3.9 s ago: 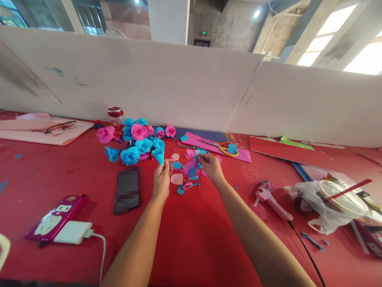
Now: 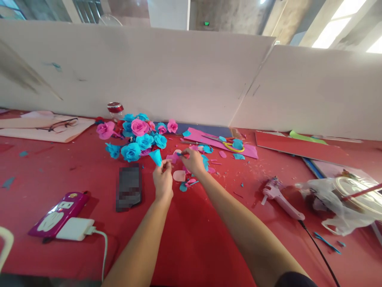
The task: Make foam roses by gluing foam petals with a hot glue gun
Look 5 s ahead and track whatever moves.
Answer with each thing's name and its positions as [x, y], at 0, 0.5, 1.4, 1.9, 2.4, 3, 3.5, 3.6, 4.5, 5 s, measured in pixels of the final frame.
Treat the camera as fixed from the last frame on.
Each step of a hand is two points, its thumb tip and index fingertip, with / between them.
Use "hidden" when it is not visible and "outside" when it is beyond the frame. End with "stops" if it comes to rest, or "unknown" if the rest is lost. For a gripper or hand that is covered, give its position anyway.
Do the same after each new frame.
blue foam rose: [156, 156] [167, 158] [176, 181] [207, 178] [211, 180] [212, 180] [213, 181] [213, 181] [204, 171] [200, 164]
pink hot glue gun: [279, 198] [279, 198] [279, 198] [278, 192] [256, 218] [244, 222] [246, 218] [246, 218] [261, 191] [274, 194]
blue foam petal: [186, 155] [195, 168] [207, 180] [220, 209] [213, 207] [214, 207] [213, 207] [213, 207] [215, 197] [225, 165]
left hand: [171, 161]/[172, 161] [190, 167]/[186, 167] [204, 177]/[206, 176] [219, 202]/[216, 201] [213, 202]/[211, 203] [214, 202]/[210, 203] [214, 206]/[212, 204] [213, 206]/[212, 203] [214, 196]/[209, 185] [201, 174]/[203, 174]
right hand: [181, 157]/[180, 156] [196, 170]/[198, 163] [264, 193]/[258, 183] [279, 204]/[281, 191] [259, 231]/[256, 229] [248, 234]/[250, 245] [249, 229]/[251, 241] [248, 229]/[248, 235] [252, 192]/[243, 180] [230, 162]/[224, 164]

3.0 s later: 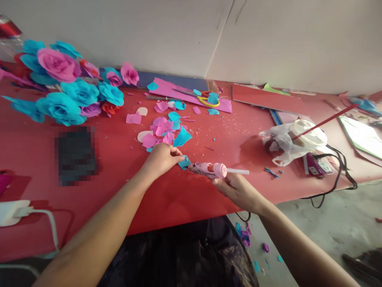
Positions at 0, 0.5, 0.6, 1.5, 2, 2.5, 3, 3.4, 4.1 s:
blue foam rose: [182, 137] [183, 138] [183, 138] [170, 127] [163, 117] [170, 120] [164, 122] [165, 126] hidden
pink hot glue gun: [211, 170] [213, 166] [213, 166] [229, 141] [239, 142] stops
blue foam petal: [184, 163] [184, 163] [184, 162] [184, 152] [193, 115] [195, 117] [188, 120] [188, 120] [182, 121]
left hand: [184, 158]/[181, 160] [184, 162]/[183, 160] [184, 162]/[183, 160] [182, 152]/[178, 141] [164, 128]/[169, 130] [171, 131]/[172, 129] [176, 137]/[174, 132] [176, 137]/[174, 133] unknown
right hand: [213, 179]/[214, 187] [214, 174]/[216, 183] [214, 174]/[214, 180] [222, 143]/[214, 133] [198, 109]/[193, 115] [200, 113]/[196, 121] [194, 117]/[189, 129] [193, 118]/[182, 123] [187, 122]/[175, 125]

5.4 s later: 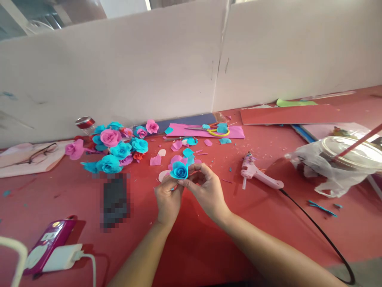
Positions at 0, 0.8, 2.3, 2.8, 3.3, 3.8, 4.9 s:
blue foam rose: [180, 171] [172, 177] [185, 167] [171, 161] [171, 161] [185, 163] [187, 164]
pink hot glue gun: [257, 173] [257, 173] [257, 173] [257, 173] [257, 173] [253, 171] [209, 182]
left hand: [185, 180]/[187, 185] [183, 182]/[185, 187] [183, 176]/[186, 176] [178, 172]/[180, 171] [179, 172]/[180, 172] [180, 173]/[181, 172] [181, 175]/[185, 174]
right hand: [181, 181]/[188, 173] [182, 184]/[177, 172] [187, 176]/[184, 178] [197, 170]/[194, 176] [219, 165]/[214, 160] [261, 180]/[257, 171] [203, 194]/[199, 179]

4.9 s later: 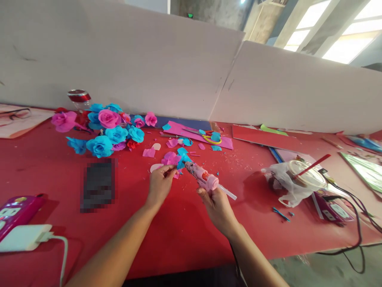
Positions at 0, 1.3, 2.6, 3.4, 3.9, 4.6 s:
blue foam rose: [183, 160] [183, 159] [134, 144] [117, 137] [98, 138] [133, 156]
pink hot glue gun: [204, 178] [201, 183] [239, 174] stops
left hand: [176, 169]/[179, 169] [175, 168]/[177, 167] [144, 151]/[143, 150] [135, 152]/[132, 152] [102, 148]/[101, 147] [159, 156]/[157, 157]
right hand: [197, 186]/[194, 174] [195, 189]/[198, 193] [182, 174]/[179, 178] [194, 149]/[192, 150] [177, 145]/[172, 146] [175, 149]/[173, 151]

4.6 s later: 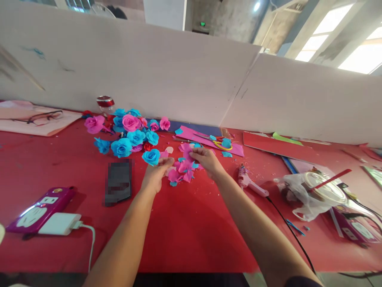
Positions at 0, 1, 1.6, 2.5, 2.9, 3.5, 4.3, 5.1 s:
blue foam rose: [152, 157] [180, 151] [189, 158] [184, 154] [188, 159] [194, 161] stops
pink hot glue gun: [249, 182] [249, 182] [249, 182] [249, 182] [246, 179] [243, 180] [217, 183] [220, 183]
pink foam petal: [187, 150] [197, 167] [194, 166] [199, 182] stops
left hand: [175, 159]/[172, 159] [183, 162]/[183, 165] [194, 169]/[195, 166] [187, 164]/[186, 165] [188, 167]/[186, 168] [190, 170]/[189, 176] [192, 171]/[190, 179] [195, 172]/[193, 175]
right hand: [189, 153]/[187, 155] [197, 168]/[199, 168] [196, 167]/[199, 170] [208, 178]/[204, 171] [253, 186]/[249, 179] [235, 187]/[237, 188] [211, 189]/[215, 192] [213, 190]/[217, 194]

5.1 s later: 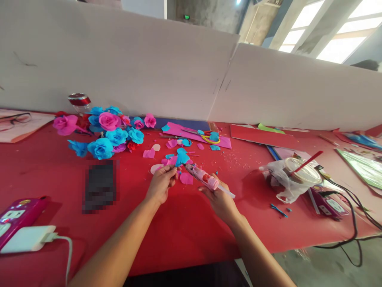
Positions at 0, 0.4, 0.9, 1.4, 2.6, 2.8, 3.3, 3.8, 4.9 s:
blue foam rose: [182, 158] [182, 157] [166, 147] [168, 150] [177, 154] [177, 154] [182, 153] [182, 153] [181, 157]
pink hot glue gun: [204, 177] [204, 177] [238, 171] [247, 176] stops
pink foam petal: [186, 179] [186, 179] [186, 179] [190, 176] [192, 157] [192, 158] [185, 158] [186, 158] [180, 171]
left hand: [180, 168]/[179, 171] [180, 169]/[179, 170] [166, 161]/[166, 160] [170, 163]/[170, 162] [179, 165]/[179, 167] [179, 165]/[179, 168] [182, 167]/[183, 170] [182, 168]/[182, 173] [178, 171]/[177, 171]
right hand: [199, 184]/[204, 188] [198, 185]/[205, 189] [250, 180]/[244, 176] [192, 179]/[190, 178] [191, 160]/[193, 162] [189, 161]/[191, 161] [184, 160]/[187, 164] [183, 161]/[186, 163] [185, 168]/[189, 168]

